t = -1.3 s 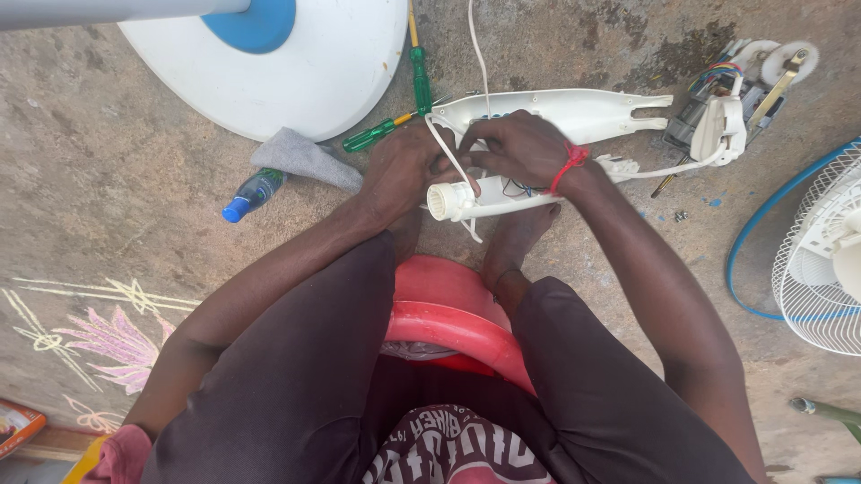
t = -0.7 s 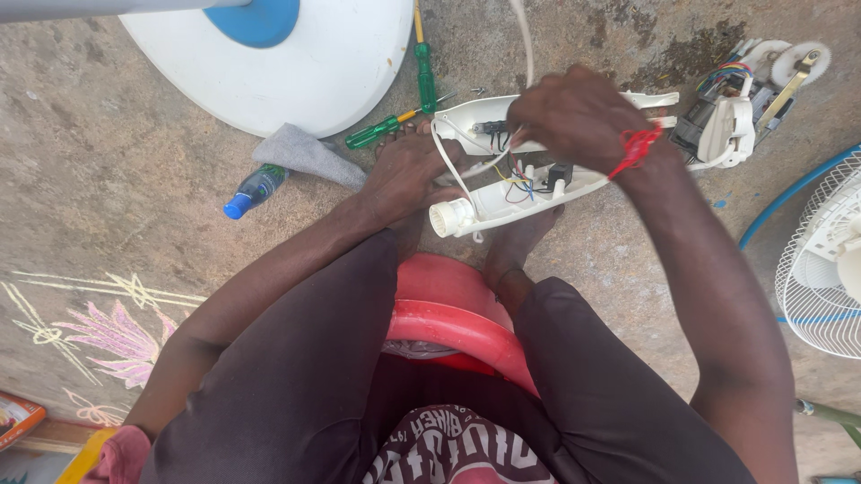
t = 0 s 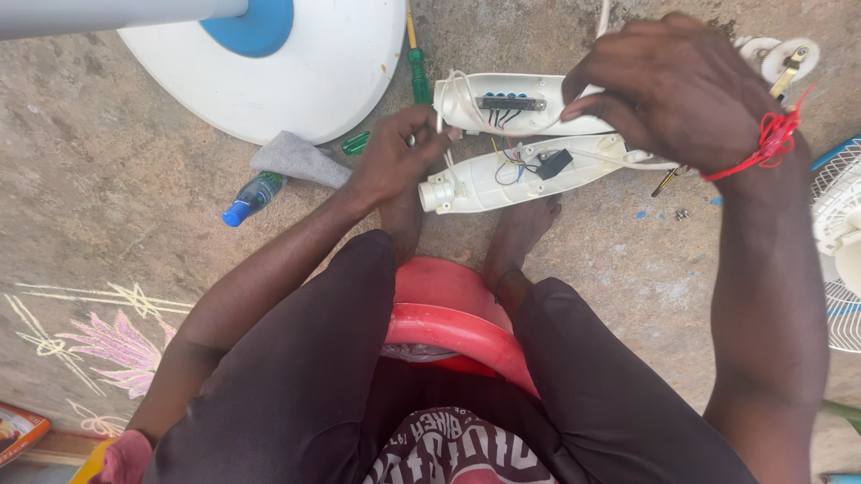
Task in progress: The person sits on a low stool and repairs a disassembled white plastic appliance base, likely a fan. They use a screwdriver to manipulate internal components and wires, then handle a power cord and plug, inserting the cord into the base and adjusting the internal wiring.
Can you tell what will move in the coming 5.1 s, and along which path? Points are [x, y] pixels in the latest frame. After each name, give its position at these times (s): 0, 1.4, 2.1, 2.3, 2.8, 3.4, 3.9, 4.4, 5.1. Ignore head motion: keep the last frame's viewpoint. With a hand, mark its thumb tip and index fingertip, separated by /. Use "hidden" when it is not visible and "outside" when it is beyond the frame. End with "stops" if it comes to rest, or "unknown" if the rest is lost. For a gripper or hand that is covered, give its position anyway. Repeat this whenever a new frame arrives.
white housing half with round collar: [518, 177] [530, 144] [530, 144] [530, 144] [555, 135] [565, 133] [537, 128] [543, 131] [570, 136]
white housing half with switch panel: [531, 105] [529, 71] [570, 39] [577, 49] stops
white power cord: [518, 138] [476, 51] [446, 68] [457, 35] [486, 49] [486, 29] [486, 29] [456, 74] [438, 84]
left hand: [449, 139]/[433, 144] [450, 70]/[423, 107] [395, 79]/[400, 80] [428, 68]/[432, 82] [444, 62]/[452, 54] [437, 118]/[454, 97] [434, 113]/[454, 93] [459, 76]/[450, 61] [433, 120]/[430, 120]
right hand: [579, 116]/[587, 94] [519, 95]/[540, 25] [558, 53]/[596, 17] [531, 102]/[542, 95] [460, 141]/[469, 133] [483, 118]/[498, 104] [473, 193]/[469, 179] [482, 167]/[483, 127] [499, 153]/[515, 116]

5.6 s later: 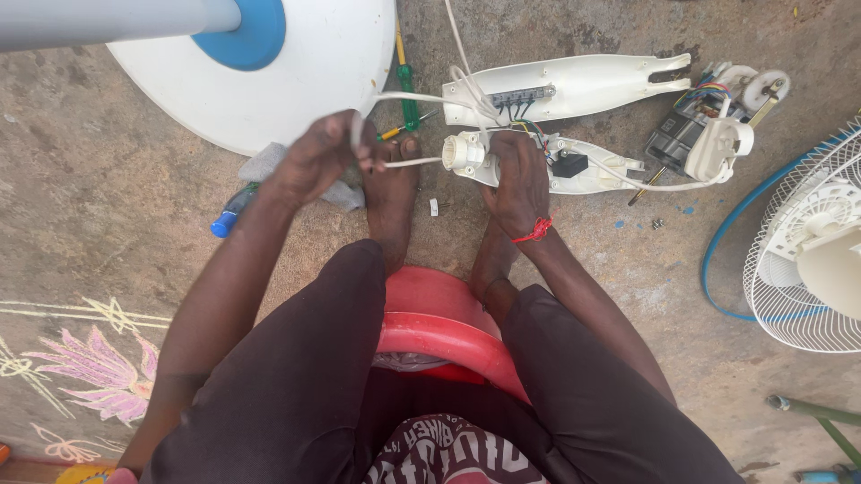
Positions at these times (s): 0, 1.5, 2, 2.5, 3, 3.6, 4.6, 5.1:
white housing half with round collar: [554, 164] [602, 120] [585, 119] [607, 121] [633, 105] [637, 113] stops
white power cord: [397, 97] [449, 19] [507, 20] [494, 19] [417, 193] [547, 93] [360, 112] [446, 140]
left hand: [335, 125]/[361, 150] outside [443, 100]/[456, 8] [473, 29]/[482, 36] [277, 133]/[292, 120] [528, 116]/[559, 76] [238, 143]/[245, 162] [447, 132]/[437, 53]
right hand: [479, 178]/[493, 143] [538, 72]/[566, 36] [508, 95]/[534, 61] [539, 72]/[571, 37] [576, 38]/[612, 20] [577, 45]/[613, 28] [589, 48]/[622, 24] [578, 47]/[616, 25]

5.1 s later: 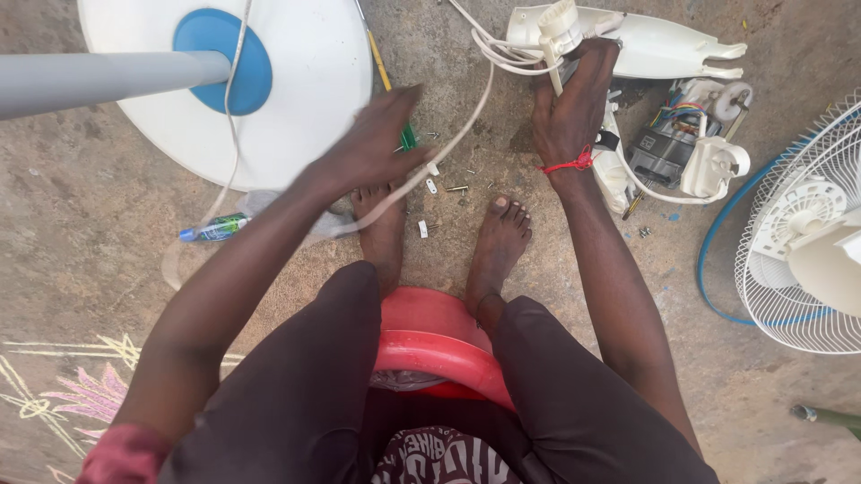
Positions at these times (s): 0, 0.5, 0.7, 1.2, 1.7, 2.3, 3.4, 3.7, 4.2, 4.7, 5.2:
white housing half with round collar: [605, 129] [616, 125] [622, 127] [621, 131] [598, 142] [596, 135] [593, 139] [596, 143] [540, 129] [505, 164] [497, 179]
white housing half with switch panel: [632, 46] [632, 46] [632, 46] [632, 46] [632, 46] [632, 46] [632, 46] [632, 46] [632, 46] [632, 46] [557, 92]
white power cord: [430, 164] [504, 139] [447, 174] [345, 173] [336, 117] [310, 245] [310, 245] [310, 245] [460, 117] [435, 95] [424, 69]
small bottle with blue cap: [218, 229] [218, 229] [218, 229] [218, 229] [218, 229] [217, 220] [136, 256] [150, 248] [178, 234] stops
left hand: [429, 156]/[416, 86] [481, 163]/[503, 156] [405, 188]/[415, 191] [273, 205]/[303, 198] [185, 50]/[204, 28] [220, 235]/[197, 214] [208, 224]/[184, 201] [325, 188]/[306, 170] [475, 138]/[474, 93] [445, 177]/[436, 165] [461, 129]/[466, 109]
right hand: [544, 71]/[576, 49] [559, 51]/[597, 37] [564, 53]/[599, 44] [570, 51]/[607, 41] [533, 116]/[554, 83] [526, 136]/[550, 91] [521, 140]/[533, 98] [522, 133]/[537, 110] [510, 159]/[512, 150] [490, 192]/[504, 136] [490, 207]/[496, 157]

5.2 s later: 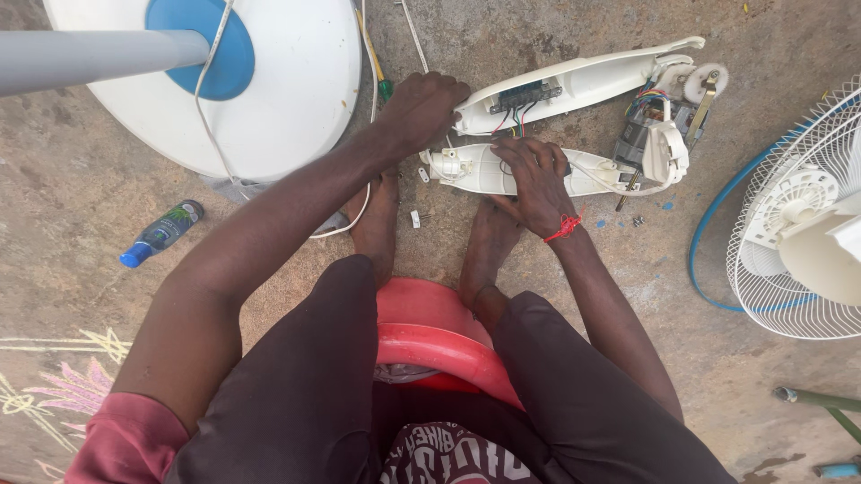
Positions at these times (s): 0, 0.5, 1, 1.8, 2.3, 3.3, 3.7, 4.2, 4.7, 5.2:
white housing half with round collar: [498, 169] [509, 166] [496, 164] [514, 151] [517, 154] [516, 148] [510, 135] [512, 137] [516, 140] [517, 143]
white power cord: [420, 54] [423, 62] [423, 67] [445, 91] [435, 96] [388, 112] [388, 107] [446, 148] [448, 155] [449, 160]
left hand: [459, 118]/[465, 97] [452, 119]/[469, 99] [454, 112]/[468, 96] [457, 183]/[460, 152] [446, 162]/[454, 137] [442, 169]/[445, 161] [444, 142]/[446, 142] [444, 159]/[445, 149] [441, 169]/[445, 160] [426, 176]/[439, 163]
right hand: [490, 199]/[496, 147] [514, 162]/[529, 135] [490, 169]/[502, 142] [498, 182]/[497, 175] [491, 184]/[499, 183] [479, 180]/[491, 179] [476, 161]/[493, 159] [480, 163]/[498, 161] [483, 164]/[503, 165] [487, 166]/[506, 168]

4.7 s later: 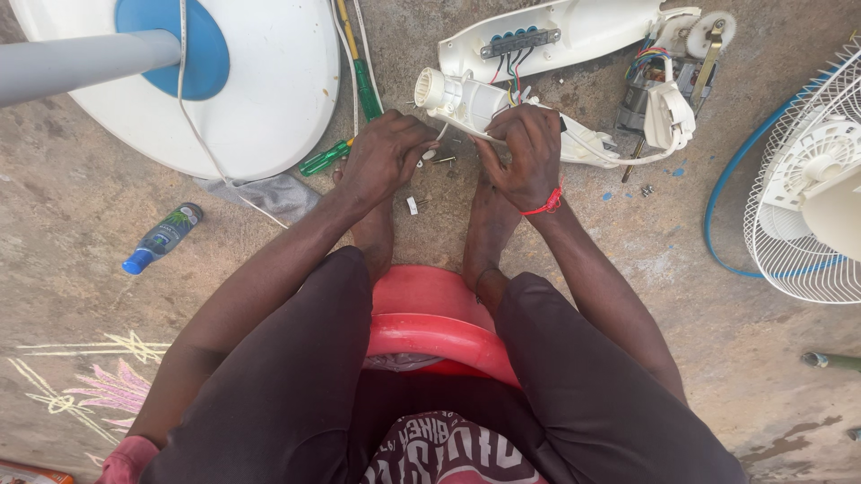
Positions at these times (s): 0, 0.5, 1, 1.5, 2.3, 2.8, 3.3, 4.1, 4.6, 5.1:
white housing half with round collar: [509, 109] [509, 113] [503, 124] [487, 140] [491, 131] [490, 130] [486, 116] [481, 121] [485, 98] [499, 108]
white power cord: [441, 132] [445, 137] [414, 155] [338, 97] [342, 97] [342, 99] [340, 103] [336, 110] [379, 117] [393, 126]
left hand: [433, 147]/[435, 138] [419, 156]/[431, 141] [422, 176]/[411, 105] [434, 168]/[430, 119] [428, 148]/[422, 111] [423, 145]/[428, 96] [422, 141]/[427, 89] [426, 132]/[445, 87] [398, 118]/[387, 75] [410, 169]/[412, 155]
right hand: [476, 139]/[495, 138] [480, 141]/[500, 141] [466, 157]/[484, 154] [454, 179]/[456, 112] [470, 163]/[468, 93] [467, 156]/[458, 111] [466, 148]/[462, 117] [458, 153]/[450, 126] [461, 136]/[449, 104] [469, 138]/[461, 105]

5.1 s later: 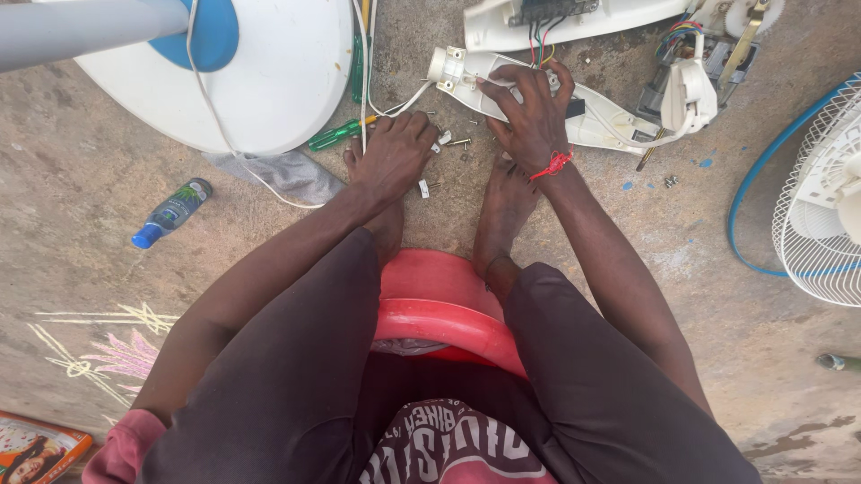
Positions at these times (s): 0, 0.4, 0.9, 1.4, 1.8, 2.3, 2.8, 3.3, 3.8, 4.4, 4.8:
white housing half with round collar: [522, 89] [525, 89] [525, 91] [528, 89] [528, 91] [566, 109] [569, 111] stops
left hand: [424, 151]/[427, 136] [419, 147]/[427, 136] [445, 167]/[437, 139] [420, 146]/[434, 137] [418, 121]/[439, 115] [479, 76]/[491, 51] [480, 73]/[485, 67] [481, 77]/[482, 71] [465, 87]/[469, 73] [473, 85]/[469, 72] [466, 93]/[463, 82]

